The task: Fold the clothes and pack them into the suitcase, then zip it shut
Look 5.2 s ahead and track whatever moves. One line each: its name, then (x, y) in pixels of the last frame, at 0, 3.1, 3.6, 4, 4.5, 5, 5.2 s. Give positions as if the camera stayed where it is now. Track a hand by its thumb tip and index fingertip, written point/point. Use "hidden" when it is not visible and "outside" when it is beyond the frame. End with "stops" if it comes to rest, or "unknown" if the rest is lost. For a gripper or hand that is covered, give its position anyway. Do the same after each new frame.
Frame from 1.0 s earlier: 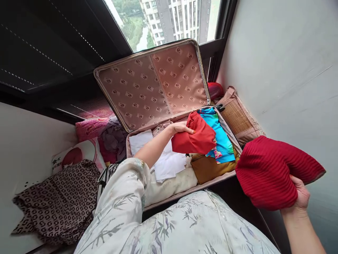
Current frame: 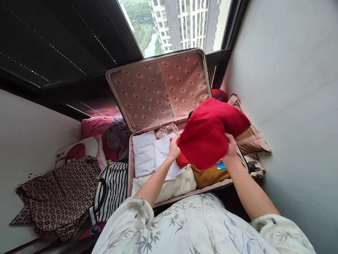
dark red ribbed sweater: (210, 131) (199, 132) stops
black-and-white striped shirt: (112, 189) (107, 201) outside (38, 238) (157, 168) (162, 170) (162, 171)
left hand: (183, 143)/(183, 136) (122, 212)/(122, 216) unknown
right hand: (217, 132)/(214, 130) (116, 192)/(117, 186) outside (74, 230)/(76, 206) (175, 173)/(175, 155) (186, 174)/(187, 156) (189, 173)/(189, 154)

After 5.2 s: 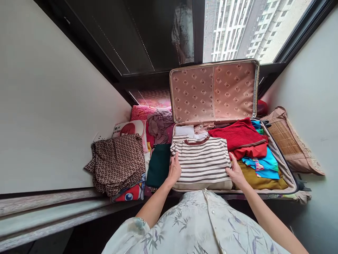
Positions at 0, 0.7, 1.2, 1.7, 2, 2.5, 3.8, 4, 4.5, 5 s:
dark green garment: (159, 165) (159, 165) (159, 165) (157, 159) (156, 165) (160, 166) (157, 171) (149, 170) (190, 134) (197, 133)
left hand: (178, 166)/(178, 153) (195, 161)/(192, 151) (162, 176)/(153, 168) (152, 174)/(154, 165) (166, 182)/(167, 173) (159, 184)/(157, 180) (157, 179)/(156, 177) (146, 181)/(144, 178) (177, 134)/(175, 130) (193, 141)/(191, 133)
right hand: (227, 169)/(228, 153) (206, 164)/(205, 154) (201, 162)/(198, 150) (161, 160)/(158, 154) (164, 149)/(163, 143) (164, 152)/(162, 147) (155, 157)/(156, 153) (159, 153)/(160, 149) (201, 130)/(201, 125) (201, 140)/(202, 133)

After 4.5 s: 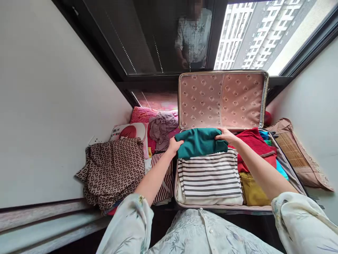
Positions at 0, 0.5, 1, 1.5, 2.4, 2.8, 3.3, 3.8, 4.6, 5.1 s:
red-and-white striped shirt: (163, 178) (163, 178) (163, 178) (163, 178) (160, 174) (161, 173) (160, 174) (161, 173) (158, 175) (270, 186)
left hand: (186, 141)/(183, 136) (200, 148)/(198, 139) (200, 150)/(198, 143) (165, 184)/(161, 181) (170, 194)/(168, 184) (170, 195)/(168, 184) (161, 193)/(157, 187) (164, 195)/(160, 193) (144, 201)/(139, 189) (237, 191)/(241, 177)
right hand: (213, 139)/(212, 132) (209, 148)/(210, 140) (210, 147)/(212, 140) (210, 148)/(212, 141) (162, 163)/(163, 156) unknown

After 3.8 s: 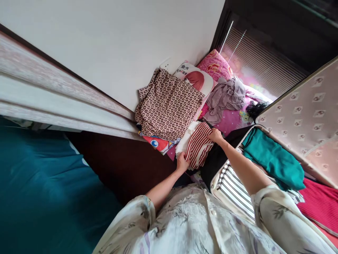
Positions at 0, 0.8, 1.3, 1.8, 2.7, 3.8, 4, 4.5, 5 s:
red-and-white striped shirt: (199, 145) (214, 157) outside (306, 252) (301, 251) stops
plain white garment: (186, 139) (186, 139) (186, 139) (186, 139) (186, 139) (197, 144) (198, 145) (214, 147) (266, 204)
left hand: (188, 160)/(187, 157) (186, 164)/(183, 147) outside/(310, 245) (284, 234)/(298, 227) (218, 164)/(220, 161) (192, 150)/(188, 147) (195, 147)/(192, 144) (220, 145)/(216, 136) (292, 225)/(286, 206)
right hand: (208, 137)/(210, 133) (251, 174)/(254, 159) outside outside (296, 243)/(317, 238) (255, 205)/(254, 197) (256, 205)/(255, 197) (240, 188)/(236, 175) (295, 193)/(258, 174)

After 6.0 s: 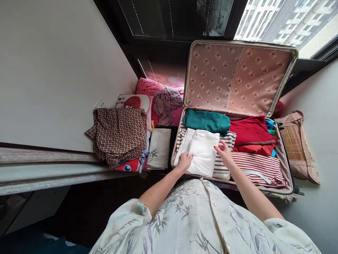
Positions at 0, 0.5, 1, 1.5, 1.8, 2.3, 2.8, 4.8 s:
plain white garment: (200, 151) (196, 150) (199, 145) (217, 157) (220, 160) stops
cream garment with leaf print: (159, 148) (159, 148) (159, 148) (159, 148) (159, 148) (159, 148) (161, 148) (188, 146)
left hand: (194, 156)/(193, 154) (191, 158)/(188, 146) (204, 165)/(205, 149) (200, 169)/(207, 169) (211, 172)/(216, 155) (207, 172)/(215, 157) (156, 156)/(152, 151) (176, 153)/(180, 151)
right hand: (215, 146)/(217, 140) (207, 140)/(212, 134) (215, 140)/(216, 137) (236, 173)/(237, 167) (237, 172)/(242, 159) (224, 172)/(225, 156) (199, 163)/(199, 150) (189, 131)/(188, 127)

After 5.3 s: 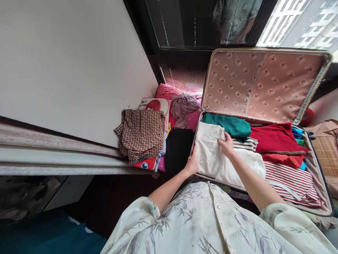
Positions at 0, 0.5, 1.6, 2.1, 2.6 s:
left hand: (198, 162)/(197, 144) (212, 168)/(208, 148) (183, 145)/(186, 144) (179, 128)/(175, 123) (185, 121)/(181, 119)
right hand: (218, 140)/(221, 132) (207, 141)/(209, 131) (201, 141)/(202, 134) stops

